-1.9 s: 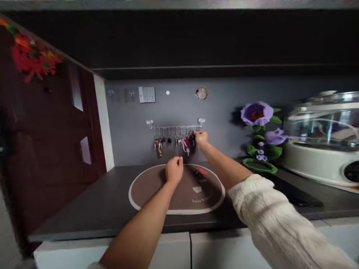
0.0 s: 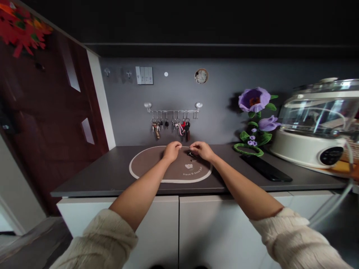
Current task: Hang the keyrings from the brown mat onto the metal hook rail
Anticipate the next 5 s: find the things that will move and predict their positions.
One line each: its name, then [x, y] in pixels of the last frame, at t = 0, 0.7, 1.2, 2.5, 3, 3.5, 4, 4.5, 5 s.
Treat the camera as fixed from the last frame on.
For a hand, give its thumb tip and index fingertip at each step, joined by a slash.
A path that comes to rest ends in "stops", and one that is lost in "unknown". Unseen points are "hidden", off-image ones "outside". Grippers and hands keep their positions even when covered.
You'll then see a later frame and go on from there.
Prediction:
keyring with black and silver keys: [191, 155] [191, 155] [192, 157] [188, 150] [188, 147] [190, 137] [195, 125] [195, 123] [194, 127]
right hand: [190, 148]/[190, 149] [191, 153]/[189, 156] [189, 153]/[188, 154] [188, 144]/[189, 146] [189, 141]/[190, 143] [193, 132]/[194, 135] [196, 120]/[196, 121] [196, 117]/[196, 118] [196, 121]/[196, 122]

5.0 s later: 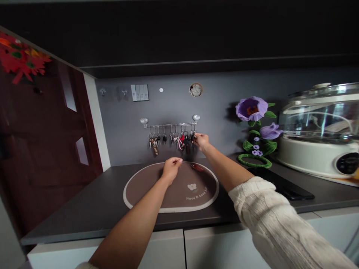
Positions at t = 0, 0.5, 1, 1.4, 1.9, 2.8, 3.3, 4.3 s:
keyring with reddish-brown tag: [197, 168] [197, 168] [197, 168] [197, 168] [195, 169] [194, 168] [193, 163] [201, 143]
right hand: [194, 133]/[194, 135] [195, 136]/[195, 137] [195, 142]/[195, 140] [192, 157]/[192, 156] [193, 167]/[193, 168] [190, 161]/[190, 162] [192, 157]/[192, 156] [200, 137]/[200, 137]

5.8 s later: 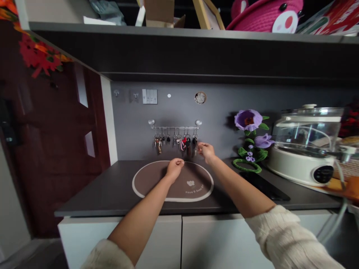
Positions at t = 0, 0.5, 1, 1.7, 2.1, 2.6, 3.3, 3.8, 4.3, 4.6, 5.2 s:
keyring with black fob and brown strap: [188, 144] [188, 144] [188, 144] [188, 144] [189, 140] [193, 135] [189, 177] stops
keyring with black and silver keys: [195, 143] [195, 143] [195, 143] [194, 142] [193, 139] [196, 133] [192, 174] hidden hidden hidden hidden
keyring with reddish-brown tag: [197, 147] [196, 144] [196, 144] [197, 143] [195, 139] [199, 133] hidden hidden hidden hidden hidden
small black-headed key on ring: [156, 142] [156, 142] [156, 142] [153, 141] [158, 139] [158, 133] [160, 169] hidden hidden hidden hidden
keyring with bronze fob: [159, 147] [159, 147] [159, 147] [159, 147] [168, 145] [167, 140] [160, 171] [150, 176] stops
small bunch of metal keys: [163, 140] [163, 140] [163, 140] [161, 140] [163, 138] [163, 134] [163, 169] [160, 172] stops
round black key on ring: [168, 140] [168, 140] [168, 140] [168, 140] [168, 138] [167, 134] [164, 169] [163, 174] stops
keyring with pink loop strap: [181, 144] [181, 144] [181, 144] [181, 144] [181, 144] [181, 144] [181, 144] [181, 142] [180, 139] [174, 148] [174, 174]
keyring with bright red fob: [185, 140] [185, 140] [185, 140] [185, 140] [184, 139] [188, 139] [185, 175] stops
left hand: [185, 162]/[185, 162] [174, 179]/[162, 152] [170, 185]/[158, 157] [163, 140]/[154, 137] [170, 137]/[161, 136] [166, 132]/[162, 132] [167, 163]/[165, 162] [159, 165]/[157, 168] [160, 166]/[160, 168] [159, 163]/[157, 167] [163, 152]/[159, 157]
right hand: [198, 145]/[199, 144] [191, 177]/[203, 153] [191, 181]/[201, 155] [191, 142]/[201, 138] [182, 139]/[195, 137] [189, 132]/[197, 130] [184, 167]/[186, 167] [174, 144]/[186, 141] [177, 136]/[177, 137] [171, 146]/[172, 147] [173, 157]/[175, 159]

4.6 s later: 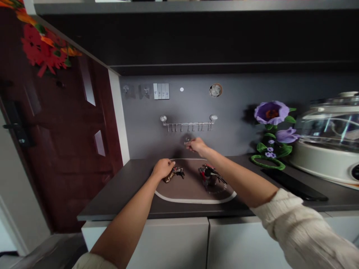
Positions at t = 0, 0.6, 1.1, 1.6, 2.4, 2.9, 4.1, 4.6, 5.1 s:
small black-headed key on ring: hidden hidden hidden hidden [173, 166] [173, 167] [169, 163] [172, 158] [169, 138]
keyring with pink loop strap: [191, 146] [191, 171] stops
left hand: [175, 162]/[172, 166] [183, 151]/[178, 156] [169, 146]/[169, 164] [172, 146]/[170, 151] [171, 164]/[170, 166] [168, 162]/[169, 164] [169, 155]/[169, 156] [169, 154]/[170, 155] [164, 153]/[165, 157]
right hand: [186, 144]/[188, 145] [196, 156]/[197, 159] [217, 145]/[218, 162] [186, 145]/[186, 151] [177, 162]/[174, 162] [177, 163]/[174, 162] [172, 158]/[171, 158] [176, 154]/[175, 155] [171, 134]/[171, 136]

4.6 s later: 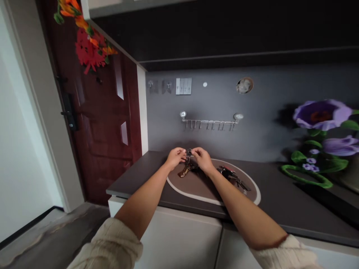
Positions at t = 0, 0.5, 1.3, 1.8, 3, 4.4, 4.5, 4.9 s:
small black-headed key on ring: [189, 155] [188, 135] stops
left hand: [186, 150]/[186, 152] [180, 149]/[182, 153] [182, 150]/[183, 154] [181, 150]/[182, 153] [188, 163]/[187, 165] [186, 153]/[186, 153] [187, 154]/[186, 154] [189, 157]/[188, 156]
right hand: [193, 151]/[192, 153] [190, 131]/[189, 132] [187, 129]/[187, 129] [190, 134]/[189, 133] [193, 162]/[191, 161] [191, 155]/[190, 157] [191, 154]/[191, 157] [194, 154]/[192, 155]

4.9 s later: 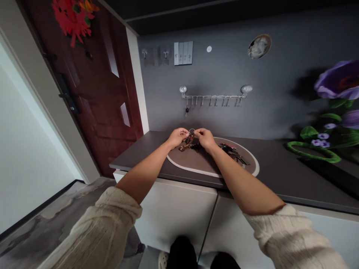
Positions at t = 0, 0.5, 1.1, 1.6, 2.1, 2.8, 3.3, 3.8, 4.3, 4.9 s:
keyring with bronze fob: [186, 143] [189, 143] [195, 138] [197, 120] [193, 116] [193, 119] stops
left hand: [190, 134]/[189, 134] [188, 131]/[188, 131] [185, 128]/[186, 129] [184, 127]/[185, 129] [184, 127]/[185, 128] [183, 127]/[185, 128] [184, 130]/[185, 131] [192, 139]/[193, 140] [193, 143]/[193, 144] [191, 136]/[192, 137]
right hand: [195, 132]/[193, 133] [197, 130]/[194, 131] [197, 123]/[195, 125] [198, 107]/[195, 110] [196, 103]/[194, 105] [195, 108]/[193, 110] [197, 116]/[196, 116] [201, 136]/[198, 134] stops

